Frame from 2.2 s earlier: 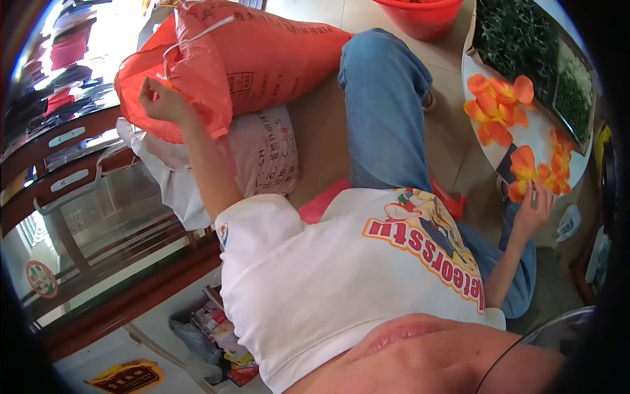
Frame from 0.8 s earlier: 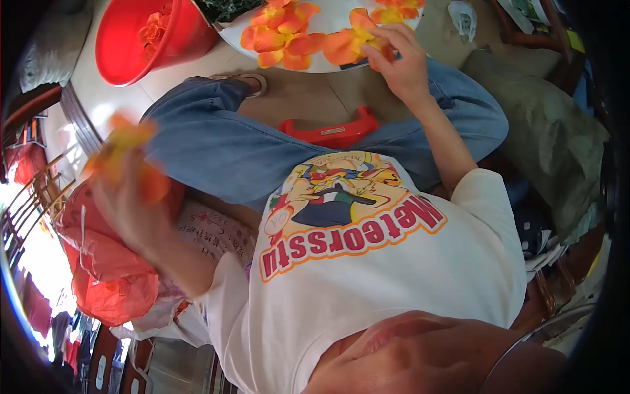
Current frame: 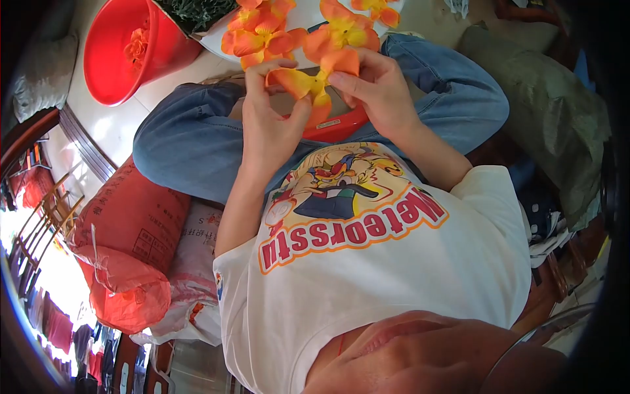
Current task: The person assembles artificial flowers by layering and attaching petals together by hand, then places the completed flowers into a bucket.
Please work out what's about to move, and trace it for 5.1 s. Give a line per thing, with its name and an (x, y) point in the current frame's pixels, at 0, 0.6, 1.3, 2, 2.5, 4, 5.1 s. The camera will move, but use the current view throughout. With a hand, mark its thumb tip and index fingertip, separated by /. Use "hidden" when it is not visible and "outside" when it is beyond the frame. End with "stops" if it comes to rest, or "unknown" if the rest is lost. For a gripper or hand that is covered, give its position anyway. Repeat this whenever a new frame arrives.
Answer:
orange and yellow petal layer: (315, 84) (332, 79) (352, 70) (347, 73) (342, 32) (345, 38) (349, 35)
left hand: (303, 93)/(281, 60) (327, 81)/(328, 68) (344, 82)/(343, 66) (337, 77)/(335, 62) (325, 39)/(326, 36) (311, 36)/(316, 33) (353, 45)/(351, 28)
right hand: (336, 83)/(332, 72) (354, 114)/(355, 98) (358, 69)/(351, 46) (358, 73)/(357, 56) (352, 25)/(355, 3) (348, 20)/outside (355, 24)/(361, 8)

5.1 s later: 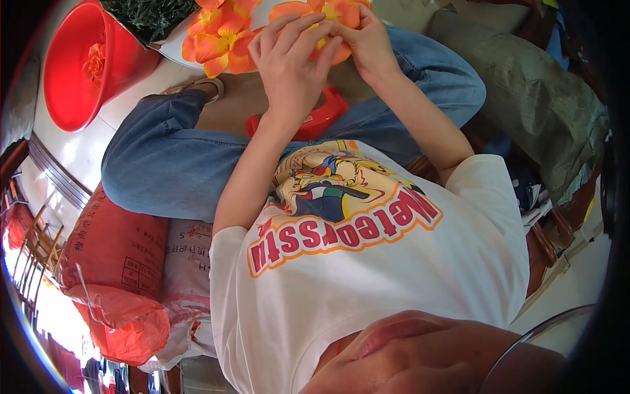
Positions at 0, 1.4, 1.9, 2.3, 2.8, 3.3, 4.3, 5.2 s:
orange fabric flower head: (320, 28) hidden hidden hidden (317, 36) (314, 36) (308, 34) (355, 11)
orange and yellow petal layer: (323, 32) hidden hidden hidden (321, 40) (317, 41) (308, 37) hidden

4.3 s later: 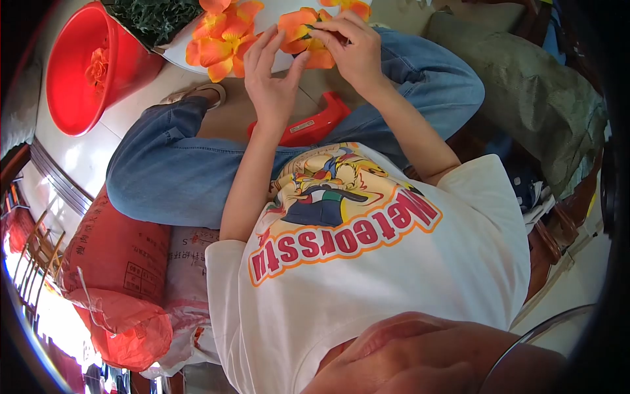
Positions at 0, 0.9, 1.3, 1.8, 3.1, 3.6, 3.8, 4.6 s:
orange fabric flower head: (309, 37) (350, 12) (322, 20) (321, 46) (325, 35) (284, 49) (136, 61) (97, 69)
left hand: (304, 54)/(285, 32) (356, 78)/(338, 61) (342, 67)/(347, 60) (282, 64)/(273, 59) (235, 75)/(253, 55) (233, 61)/(238, 48) (111, 97)/(112, 80) (57, 117)/(49, 131)
right hand: (314, 37)/(321, 27) (376, 19)/(351, 6) (342, 35)/(323, 25) (346, 42)/(323, 26) (342, 31)/(312, 16) (320, 35)/(288, 25) (316, 37)/(284, 26) (347, 77)/(322, 58)

